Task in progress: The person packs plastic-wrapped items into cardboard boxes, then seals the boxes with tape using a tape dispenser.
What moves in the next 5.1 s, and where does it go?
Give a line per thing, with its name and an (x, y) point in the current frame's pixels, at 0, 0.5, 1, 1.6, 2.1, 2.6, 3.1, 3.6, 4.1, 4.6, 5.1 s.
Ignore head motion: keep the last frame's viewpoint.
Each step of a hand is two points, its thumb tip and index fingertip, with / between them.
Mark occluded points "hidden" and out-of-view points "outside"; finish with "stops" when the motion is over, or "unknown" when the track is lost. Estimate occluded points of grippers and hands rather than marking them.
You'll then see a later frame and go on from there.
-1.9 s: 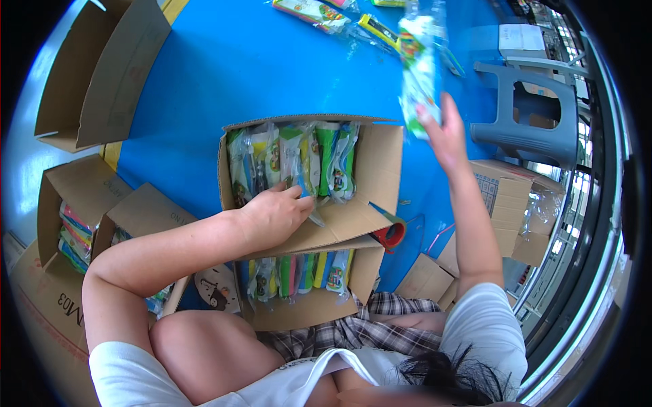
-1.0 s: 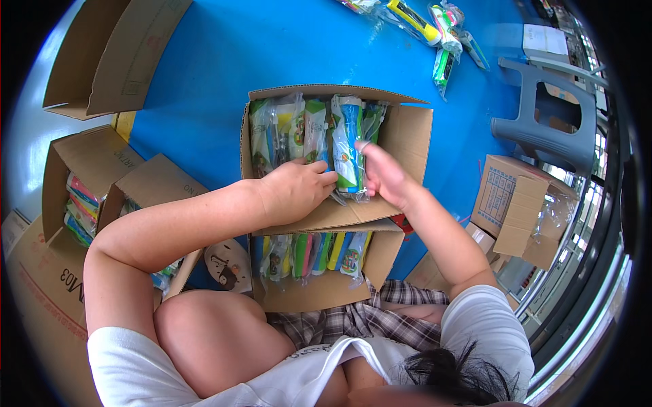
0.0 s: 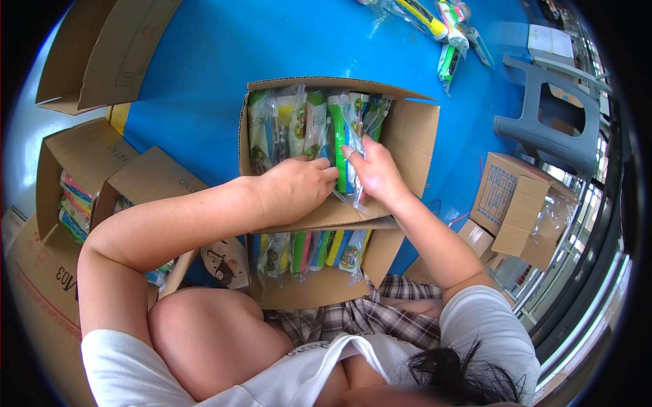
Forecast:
wrapped blue and green flashlight pack: (346, 142) (350, 122) (346, 126) stops
wrapped green and blue flashlight pack: (448, 63) (448, 63) (441, 57) (472, 148) (377, 148) (367, 134) (366, 139) (373, 137) (365, 125) (371, 136) (371, 136)
wrapped yellow and blue flashlight pack: (419, 16) (419, 16) (419, 16) (419, 16) (419, 16) (419, 16) (419, 16) (419, 16) (419, 16) (418, 10) (455, 52)
left hand: (305, 196)/(322, 184) (329, 196)/(357, 178) (309, 178)/(336, 169) (315, 179)/(335, 170) (307, 176)/(333, 163) (310, 173)/(335, 165) (310, 174)/(333, 165) (314, 177)/(332, 167) (348, 198)/(361, 188) (337, 184)/(363, 165) (337, 187)/(361, 167)
right hand: (346, 151)/(352, 136) (354, 137)/(361, 119) (422, 67)/(435, 57) (519, 159)/(509, 127) (384, 130)/(401, 101) (351, 153)/(379, 126) (364, 138)/(362, 137) (358, 155)/(386, 132) (365, 159)/(378, 124) (427, 26)/(441, 9) (445, 58)/(460, 39)

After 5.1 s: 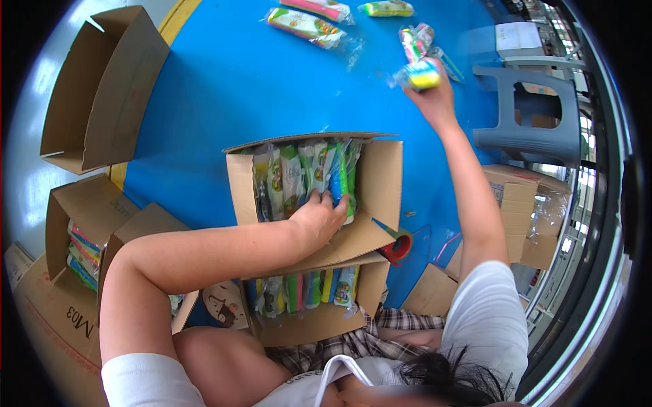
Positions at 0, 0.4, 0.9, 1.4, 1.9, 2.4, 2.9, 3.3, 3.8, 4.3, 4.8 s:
wrapped yellow and blue flashlight pack: (420, 75) (371, 207) (358, 180) (363, 160) (290, 118) stops
wrapped pink and white flashlight pack: (411, 45) (411, 45) (411, 45) (411, 45) (411, 45) (411, 45) (411, 45) (411, 45) (414, 88) (504, 132) (399, 160)
small open cardboard box: (430, 292) (430, 292) (430, 292) (430, 292) (435, 293) (450, 225) (398, 147) (397, 153) (397, 153) (397, 153) (407, 159)
left hand: (320, 229)/(342, 207) (322, 223)/(346, 205) (320, 222)/(346, 205) (314, 222)/(342, 207) (309, 265)/(327, 226) (264, 247)/(300, 232) (244, 229)/(267, 203) (250, 236)/(267, 208) (238, 242)/(255, 210) (336, 125)/(327, 87) (353, 144)/(338, 116)
right hand: (406, 87)/(416, 64) (385, 212)/(373, 208) (376, 210)/(371, 195) (360, 203)/(358, 194) (449, 280)/(452, 281) (458, 207)/(458, 202) (375, 195)/(375, 193) (448, 103)/(446, 105) (400, 99)/(401, 97) (480, 131)/(463, 134) (378, 157)/(373, 165)

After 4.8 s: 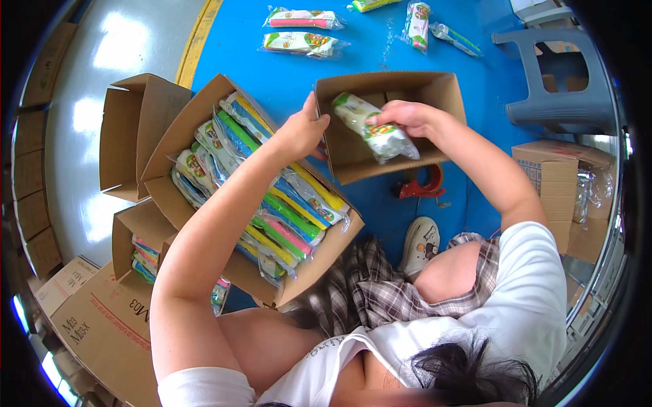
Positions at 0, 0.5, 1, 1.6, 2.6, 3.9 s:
wrapped pink and white flashlight pack: (375, 127) (335, 136) (333, 127) (331, 132) stops
wrapped white printed flashlight pack: (302, 44) (302, 44) (302, 44) (298, 50) (347, 141) (339, 132)
left hand: (326, 119)/(315, 95) (326, 117)/(317, 92) (336, 125)/(322, 98) (331, 125)/(311, 100) (331, 128)/(321, 100) (365, 171)/(357, 164)
right hand: (366, 126)/(366, 135) (331, 157)/(332, 144) (337, 165)/(331, 136) (311, 62)/(305, 42) (353, 133)/(338, 134) (405, 35)/(419, 30)

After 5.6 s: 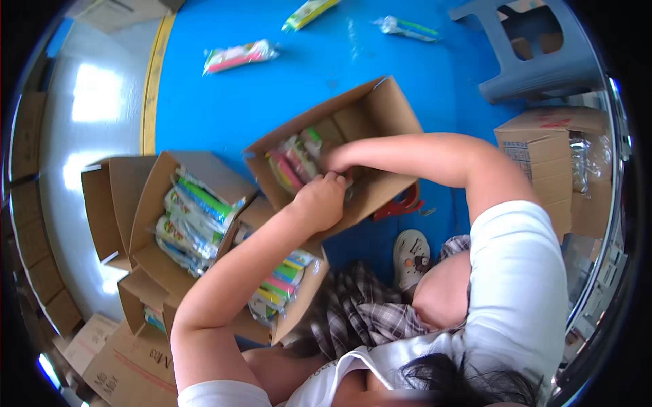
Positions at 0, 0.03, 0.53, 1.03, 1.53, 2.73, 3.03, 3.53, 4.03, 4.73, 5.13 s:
wrapped pink and green flashlight pack: (318, 153) (320, 150) (316, 151) (311, 153) (303, 150) (297, 156) stops
wrapped green and blue flashlight pack: (409, 28) (409, 28) (411, 27) (402, 84) (327, 142) (325, 153) (324, 146) (331, 143) (317, 140) stops
wrapped pink and yellow flashlight pack: (239, 56) (239, 56) (239, 56) (239, 56) (239, 56) (239, 56) (239, 56) (239, 56) (239, 56) (249, 57) (352, 142)
left hand: (338, 207)/(342, 193) (337, 200)/(343, 184) (324, 190)/(332, 181) (328, 189)/(332, 180) (329, 194)/(329, 181) (344, 186)/(351, 174) (335, 199)/(337, 190) (344, 197)/(343, 182) (357, 184)/(352, 162) unknown
right hand: (321, 167)/(330, 156) (322, 164)/(332, 158) (394, 32)/(391, 16) (424, 103)/(405, 83) (348, 166)/(346, 166) (331, 127)/(311, 125) (332, 134)/(316, 123) (324, 151)/(320, 127) (309, 140)/(328, 132) (258, 68)/(257, 50) (381, 137)/(377, 124)

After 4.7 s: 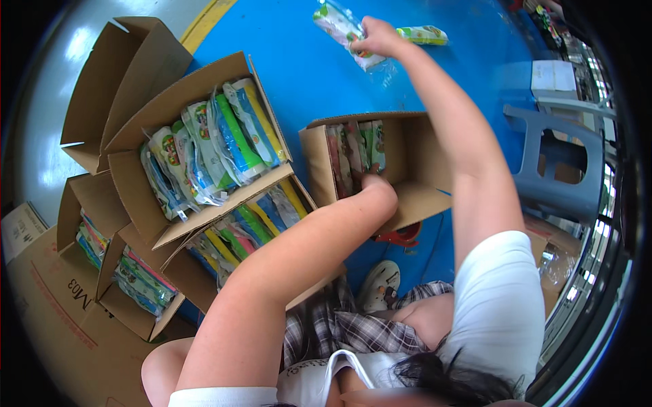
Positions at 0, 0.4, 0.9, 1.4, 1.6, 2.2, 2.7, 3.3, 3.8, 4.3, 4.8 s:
wrapped pink and yellow flashlight pack: (349, 36) (440, 174) (390, 157) (391, 159) (385, 158) (393, 151) stops
wrapped yellow and green flashlight pack: (423, 36) (423, 36) (423, 36) (423, 36) (423, 36) (423, 36) (415, 49) (487, 123) (427, 202) (423, 167) (405, 157)
right hand: (354, 51)/(361, 36) (461, 183)/(459, 171) (394, 164)/(391, 152) (391, 190)/(385, 164) (385, 187)/(384, 166) (401, 117)/(397, 123) (399, 47)/(405, 40) (503, 126)/(478, 111) (438, 200)/(427, 170) (416, 167)/(413, 153) (401, 159)/(404, 143)

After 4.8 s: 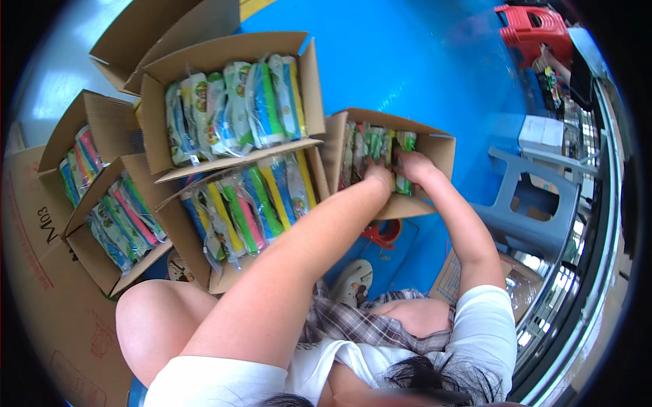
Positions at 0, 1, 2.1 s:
wrapped yellow and green flashlight pack: (405, 163) (400, 181) hidden
left hand: (385, 187)/(390, 177) (417, 166)/(422, 162) (464, 58)/(476, 57)
right hand: (398, 168)/(404, 154) (442, 165)/(443, 156) unknown

